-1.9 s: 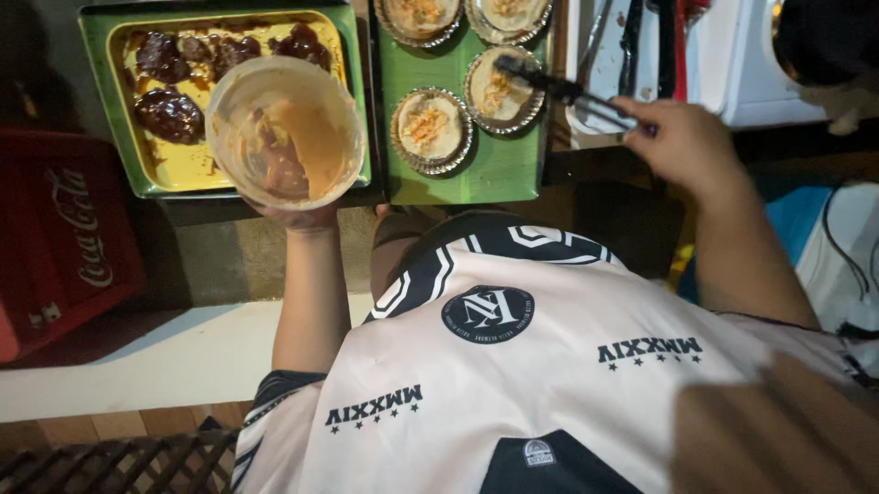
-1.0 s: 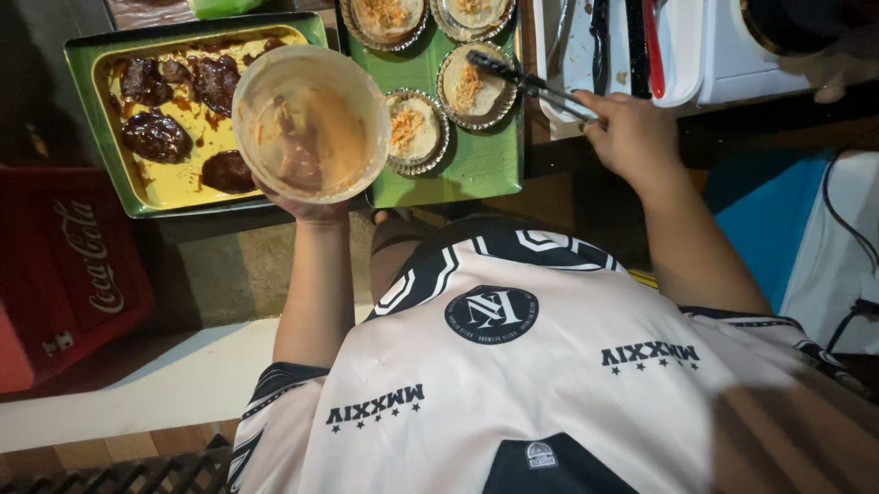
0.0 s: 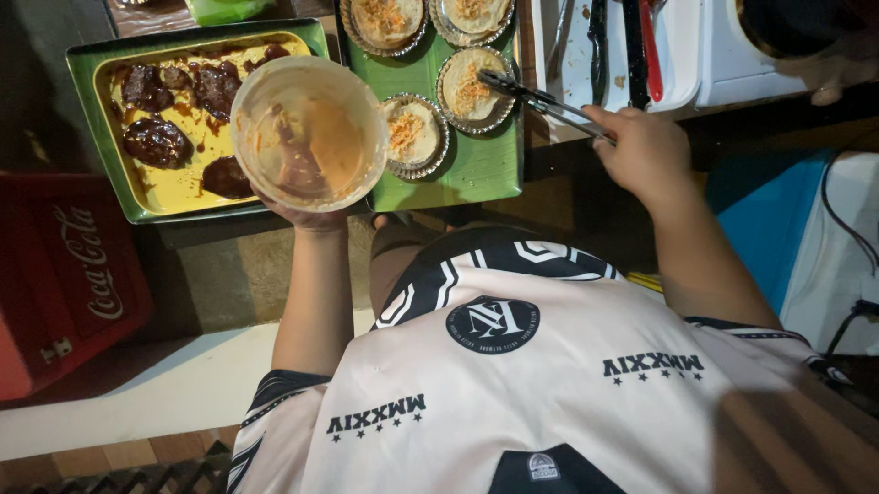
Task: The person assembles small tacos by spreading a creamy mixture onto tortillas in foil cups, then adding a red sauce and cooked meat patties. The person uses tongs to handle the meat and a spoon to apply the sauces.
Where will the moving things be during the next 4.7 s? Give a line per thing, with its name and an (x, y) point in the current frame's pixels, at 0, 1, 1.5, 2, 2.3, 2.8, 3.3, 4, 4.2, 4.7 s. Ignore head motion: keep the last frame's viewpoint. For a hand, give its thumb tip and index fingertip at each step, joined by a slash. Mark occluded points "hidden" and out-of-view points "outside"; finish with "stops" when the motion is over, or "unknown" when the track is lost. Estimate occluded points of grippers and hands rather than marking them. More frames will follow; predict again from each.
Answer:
translucent plastic tub of slaw: (309, 134) (305, 132) (345, 152) (354, 134) (365, 124) (398, 110) (423, 98) (408, 79) (393, 78) (350, 90)
black-tipped metal tongs: (547, 103) (542, 95) (560, 89) (605, 67) (532, 112) (502, 95) (498, 115) (517, 97) (559, 75) (547, 113)
left hand: (249, 178)/(279, 115) (251, 177)/(281, 113) (269, 167)/(292, 83) (277, 166)/(287, 74) (286, 150)/(291, 50) (329, 125)/(341, 24) (367, 106)/(385, 16) (336, 101)/(357, 21) (320, 108)/(336, 29) (279, 127)/(305, 76)
right hand: (599, 143)/(590, 110) (587, 141)/(579, 101) (608, 145)/(605, 96) (664, 132)/(665, 67) (634, 162)/(615, 102) (552, 117)/(532, 46) (561, 129)/(542, 112) (587, 114)/(561, 105) (642, 104)/(617, 90) (580, 151)/(583, 116)

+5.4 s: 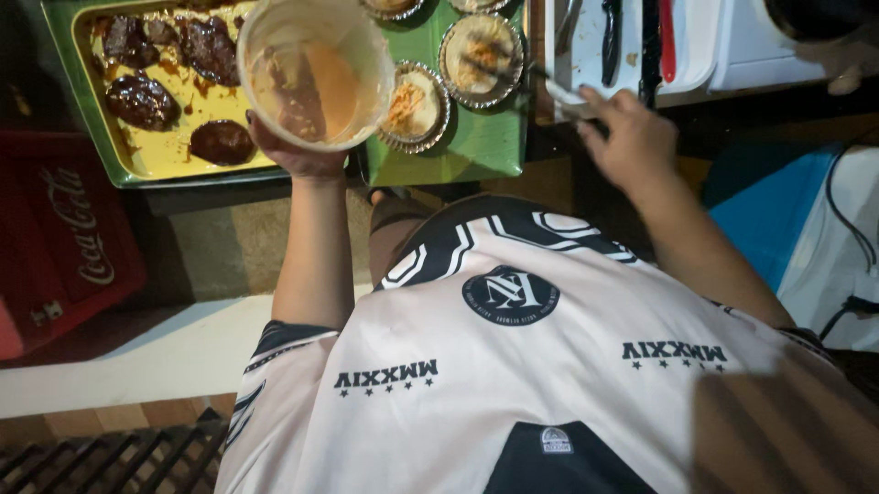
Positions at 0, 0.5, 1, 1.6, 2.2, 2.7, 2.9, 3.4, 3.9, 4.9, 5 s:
translucent plastic tub of slaw: (316, 74) (308, 77) (348, 85) (389, 65) (414, 45) (421, 15) outside outside (306, 7) (299, 25) (301, 28)
black-tipped metal tongs: (543, 85) (537, 83) (553, 68) (485, 50) (496, 64) (502, 65) (520, 37) outside (535, 0) (532, 4) (530, 8)
left hand: (251, 123)/(270, 53) (246, 130)/(265, 62) (260, 118)/(288, 41) (311, 75)/outside (330, 45)/outside (342, 25)/outside outside outside (241, 67)/outside (238, 85)/(258, 16) (238, 86)/(256, 16)
right hand: (579, 132)/(581, 95) (574, 135)/(579, 100) (592, 131)/(597, 86) (544, 84)/(548, 14) (552, 75)/(545, 57) (558, 95)/(531, 89) (576, 67)/(552, 69) (628, 9)/outside (572, 57)/(587, 0) (560, 62)/outside (560, 64)/(582, 1)

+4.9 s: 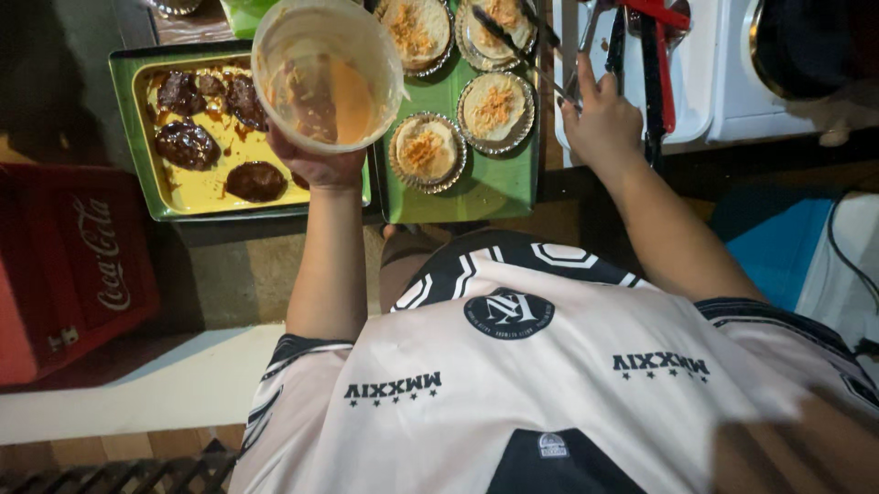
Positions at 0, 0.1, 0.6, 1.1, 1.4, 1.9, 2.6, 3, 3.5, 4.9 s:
translucent plastic tub of slaw: (327, 75) (329, 78) (329, 79) (331, 82) (332, 83) (355, 107) (409, 72) (408, 73) (385, 45) (307, 91)
black-tipped metal tongs: (540, 58) (538, 61) (542, 63) (540, 62) (541, 61) (541, 98) (483, 76) (478, 102) (486, 53) (490, 49)
left hand: (269, 127)/(290, 67) (269, 128)/(289, 67) (271, 125)/(295, 66) (270, 128)/(295, 68) (271, 131)/(296, 68) (273, 133)/(285, 25) (335, 82)/outside (336, 84)/(358, 1) (310, 74)/outside (258, 131)/(287, 76)
right hand: (566, 108)/(585, 53) (566, 111)/(586, 55) (564, 119)/(588, 64) (565, 119)/(586, 65) (565, 116)/(586, 64) (629, 134)/(617, 67) (540, 76)/(539, 63) (527, 106)/(513, 103) (544, 54)/(531, 71) (527, 94)/(530, 53)

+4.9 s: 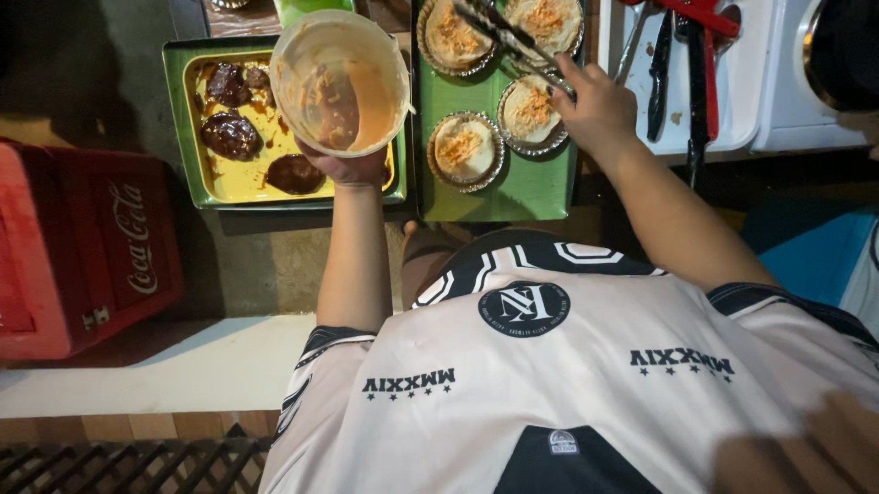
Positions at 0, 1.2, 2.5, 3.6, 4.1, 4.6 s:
translucent plastic tub of slaw: (339, 85) (343, 78) (474, 65) outside (557, 8) outside
black-tipped metal tongs: (522, 48) (515, 24) (562, 71) outside outside hidden
left hand: (290, 123)/(321, 69) (309, 123)/(349, 69) (438, 77)/(486, 59) outside (516, 30)/(522, 9) (492, 17)/(487, 2)
right hand: (557, 94)/(562, 53) (548, 81)/(557, 35) (556, 203)/(582, 201) (661, 33)/(677, 19) (639, 66)/(635, 1) unknown

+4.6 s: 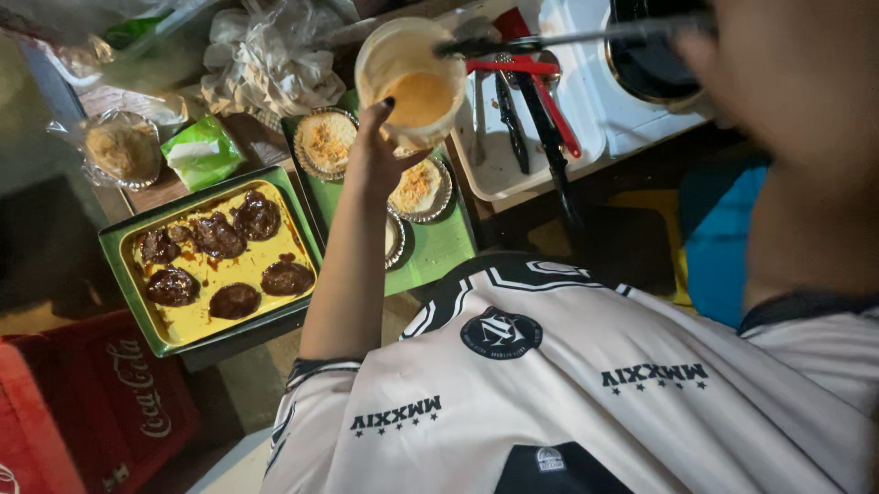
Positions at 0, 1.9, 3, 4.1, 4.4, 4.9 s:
black-tipped metal tongs: hidden hidden (787, 60) (735, 64) (792, 103) (812, 103)
burger bun half: hidden hidden outside outside outside (827, 48)
left hand: (385, 107)/(384, 93) (324, 206)/(295, 153) (459, 158)/(415, 94) (512, 157)/(460, 85) (513, 165)/(459, 97) (531, 150)/(484, 77)

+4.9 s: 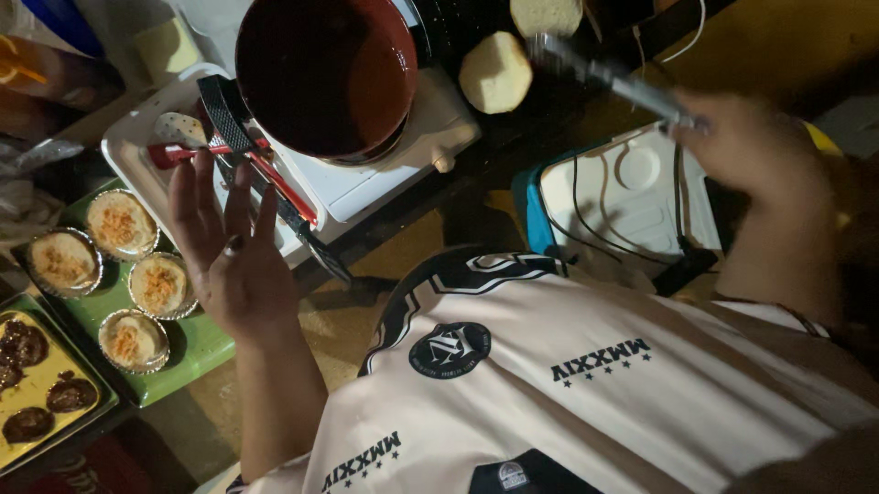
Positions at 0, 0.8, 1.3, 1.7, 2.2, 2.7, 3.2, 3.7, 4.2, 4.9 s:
black-tipped metal tongs: (621, 85) (541, 1) (566, 2) outside outside outside outside outside outside (431, 136)
burger bun half: outside outside (470, 9) (475, 22) (475, 22) (475, 22) (475, 22) outside outside hidden
left hand: (237, 245)/(184, 176) (252, 230)/(204, 163) (228, 267)/(171, 209) (230, 268)/(169, 213) (230, 269)/(172, 211) (238, 260)/(184, 205) (234, 261)/(184, 205) (235, 266)/(184, 211) (237, 261)/(185, 208) (445, 215)/(449, 172)
right hand: (672, 126)/(676, 92) (581, 20)/outside (616, 25)/(603, 23) outside outside outside (633, 13)/outside (592, 18)/outside (627, 5)/outside (502, 159)/(490, 140)

